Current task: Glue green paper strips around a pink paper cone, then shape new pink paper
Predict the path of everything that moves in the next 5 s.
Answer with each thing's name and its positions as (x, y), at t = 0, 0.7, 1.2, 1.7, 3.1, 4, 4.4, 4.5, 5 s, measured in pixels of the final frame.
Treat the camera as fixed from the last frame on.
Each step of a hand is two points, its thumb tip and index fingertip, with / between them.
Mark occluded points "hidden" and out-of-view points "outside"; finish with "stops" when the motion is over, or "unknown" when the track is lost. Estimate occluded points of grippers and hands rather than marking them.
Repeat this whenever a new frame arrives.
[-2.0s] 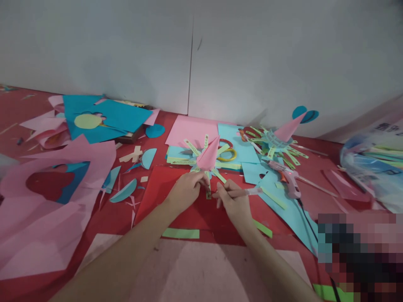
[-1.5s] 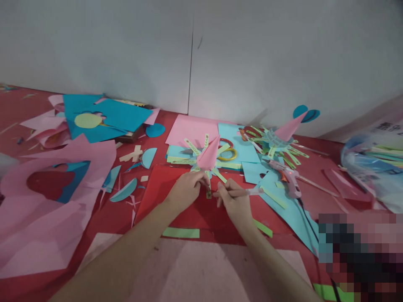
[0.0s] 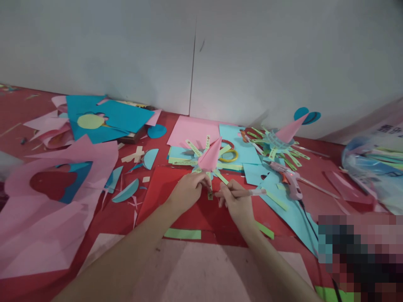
pink paper cone with green strips: (210, 159) (210, 159) (210, 159) (210, 159) (214, 162) (220, 159) (217, 169) (218, 169) (213, 167)
pink pen: (241, 193) (241, 194) (241, 194) (240, 193) (267, 191) (268, 190) (269, 191) (269, 190) (245, 188)
left hand: (197, 187)/(210, 188) (196, 187)/(210, 188) (197, 187)/(210, 188) (196, 186)/(210, 188) (221, 138)/(218, 131) (226, 127)/(224, 132) (226, 147)/(226, 144) (215, 145)/(219, 142) (199, 170)/(204, 177)
right hand: (221, 183)/(226, 197) (222, 184)/(227, 197) (222, 184)/(227, 197) (221, 185)/(226, 198) (254, 177)/(255, 194) (255, 178)/(261, 193) (254, 178)/(258, 194) (253, 178)/(256, 194) (231, 179)/(234, 191)

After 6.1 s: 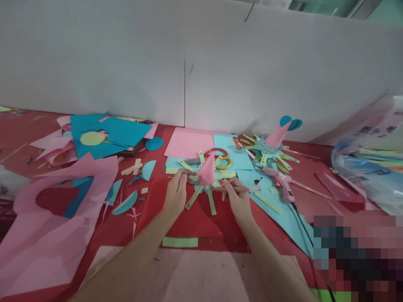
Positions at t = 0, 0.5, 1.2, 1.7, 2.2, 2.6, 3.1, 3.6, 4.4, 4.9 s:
pink pen: (237, 190) (235, 190) (235, 190) (236, 190) (253, 195) (239, 191) (239, 192) (250, 192) (233, 189) (233, 190)
left hand: (185, 174)/(193, 176) (188, 176)/(192, 195) (181, 172)/(184, 180) (187, 175)/(190, 184) (183, 174)/(191, 174) (183, 174)/(192, 173) (176, 172)/(179, 168) (191, 176)/(200, 182) unknown
right hand: (225, 179)/(227, 189) (223, 180)/(226, 191) (223, 181)/(226, 191) (224, 180)/(224, 190) (236, 178)/(232, 186) (228, 180)/(226, 176) (228, 180)/(226, 176) (234, 179)/(229, 192) (220, 182)/(223, 191) (221, 182)/(226, 192)

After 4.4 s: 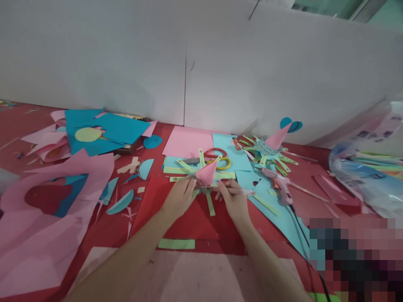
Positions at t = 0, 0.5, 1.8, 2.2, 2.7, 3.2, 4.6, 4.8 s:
pink pen: (232, 190) (232, 191) (246, 192) (241, 194) (239, 194) (232, 193) stops
right hand: (219, 183)/(222, 192) (220, 183)/(224, 193) (240, 179)/(233, 178) (233, 180)/(230, 175) (225, 185)/(228, 197) (215, 186)/(221, 197) (217, 184)/(223, 195) (217, 184)/(223, 195)

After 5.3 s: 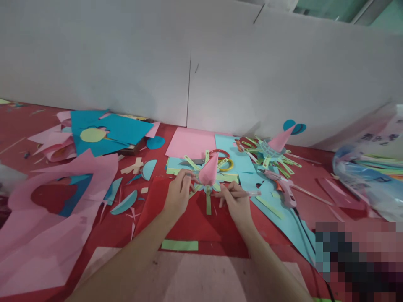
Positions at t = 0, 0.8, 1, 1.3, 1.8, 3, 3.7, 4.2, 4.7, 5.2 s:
pink pen: (237, 194) (235, 197) (235, 196) (237, 196) (239, 198) (237, 199) (228, 211) (248, 204) (236, 201) (235, 201)
left hand: (190, 177)/(197, 180) (200, 184)/(208, 191) (201, 184)/(207, 191) (201, 184)/(207, 191) (200, 184)/(207, 191) (198, 182)/(205, 188) (197, 186)/(202, 184) (201, 191)/(208, 194) (202, 195)/(208, 201) (202, 195)/(209, 201)
right hand: (222, 185)/(228, 197) (218, 188)/(225, 200) (218, 189)/(225, 202) (220, 188)/(227, 201) (225, 187)/(224, 200) (219, 190)/(224, 203) (218, 190)/(216, 185) (225, 188)/(221, 199) (215, 194)/(223, 206) (214, 195)/(224, 206)

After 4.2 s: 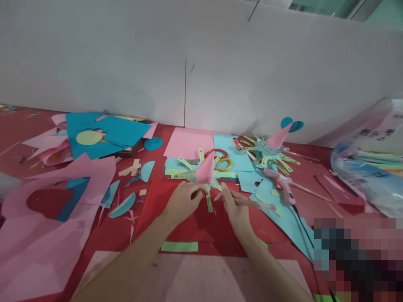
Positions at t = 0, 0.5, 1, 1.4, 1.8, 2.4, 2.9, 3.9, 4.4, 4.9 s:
pink pen: (247, 202) (234, 200) (233, 200) (234, 200) (240, 204) (240, 204) stops
left hand: (199, 191)/(207, 194) (200, 195)/(207, 200) stops
right hand: (223, 187)/(219, 198) (213, 193)/(222, 205) (213, 195)/(223, 205) (214, 193)/(224, 204) (217, 194)/(226, 206) (218, 195)/(224, 209) (217, 197)/(224, 211) stops

